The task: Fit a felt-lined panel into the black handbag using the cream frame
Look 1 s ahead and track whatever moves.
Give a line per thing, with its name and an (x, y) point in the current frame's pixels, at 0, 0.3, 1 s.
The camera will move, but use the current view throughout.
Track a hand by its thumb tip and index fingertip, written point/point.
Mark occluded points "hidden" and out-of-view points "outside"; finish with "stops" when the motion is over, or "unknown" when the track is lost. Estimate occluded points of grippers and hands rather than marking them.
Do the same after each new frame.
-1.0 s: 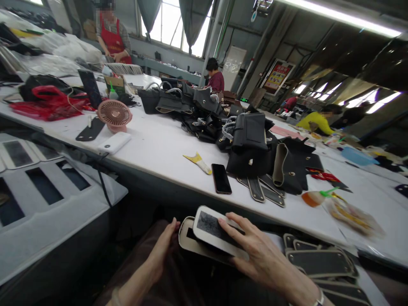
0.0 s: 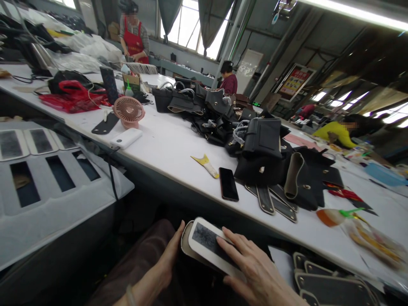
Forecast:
right hand: (236, 274)/(217, 237) (226, 277)/(213, 243) (225, 273)/(210, 251)

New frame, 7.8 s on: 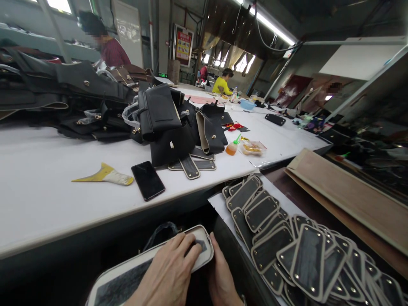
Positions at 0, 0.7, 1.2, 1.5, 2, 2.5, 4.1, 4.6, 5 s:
cream panel with grey felt strip and black lining: (150, 272) (153, 264) (150, 265) (160, 271) (155, 270) (148, 280) (158, 274) stops
black handbag with cream rim: (156, 276) (160, 268) (157, 270) (162, 282) (170, 273) (152, 282) (160, 280) (161, 277) (162, 276)
left hand: (187, 270)/(202, 254) (182, 262)/(199, 245) (182, 260)/(201, 250) (147, 226)/(158, 223) (95, 284)/(126, 279) unknown
right hand: (212, 235)/(199, 231) (208, 232)/(198, 228) (208, 233)/(197, 234) (206, 236)/(197, 237) (140, 270)/(134, 266) outside outside outside outside

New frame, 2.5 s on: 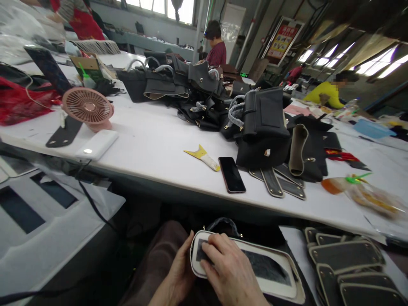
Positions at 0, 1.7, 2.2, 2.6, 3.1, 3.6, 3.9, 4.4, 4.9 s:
cream panel with grey felt strip and black lining: (242, 265) (246, 266) (246, 265) (247, 265) (249, 266) (249, 266) (252, 263) (243, 265) (241, 263)
black handbag with cream rim: (247, 270) (249, 273) (250, 271) (251, 271) (253, 272) (252, 272) (255, 270) (247, 273) (245, 268)
right hand: (207, 260)/(200, 256) (209, 263)/(203, 257) (208, 267)/(206, 259) (208, 265)/(205, 256) (208, 266)/(205, 259) (210, 267)/(205, 255) (218, 258)/(215, 253) (281, 258)/(278, 248) (240, 239)/(237, 247)

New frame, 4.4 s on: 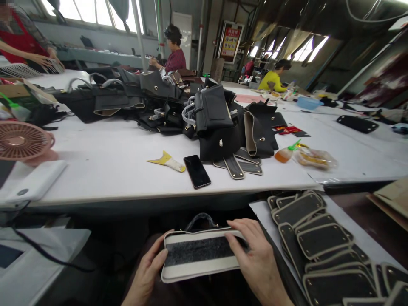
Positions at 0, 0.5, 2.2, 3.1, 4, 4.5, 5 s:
cream panel with grey felt strip and black lining: (204, 252) (204, 251) (209, 240) (223, 247) (221, 250) (218, 249) (207, 250)
black handbag with cream rim: (207, 258) (208, 254) (210, 239) (222, 246) (220, 249) (216, 247) (206, 254)
left hand: (166, 244)/(172, 232) (162, 247)/(182, 240) (248, 261)/(254, 251) (245, 227)/(254, 236) (245, 233)/(251, 236) (245, 233)/(250, 236) (230, 225)/(238, 217)
right hand: (231, 233)/(228, 226) (203, 230)/(201, 238) unknown

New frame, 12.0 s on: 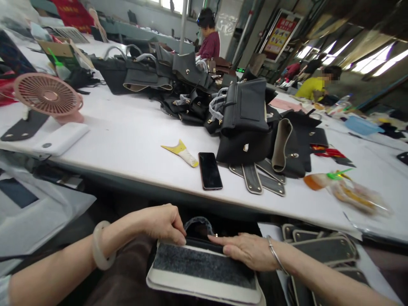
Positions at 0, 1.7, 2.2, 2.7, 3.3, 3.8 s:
cream panel with grey felt strip and black lining: (204, 269) (204, 264) (202, 264) (194, 259) (203, 266) (203, 264)
black handbag with cream rim: (204, 251) (205, 250) (203, 247) (195, 246) (202, 261) (203, 259)
left hand: (181, 244)/(184, 247) (240, 286)/(233, 298) (239, 285)/(231, 292) (241, 282)/(238, 292) (235, 282)/(236, 293) (214, 283)/(212, 295)

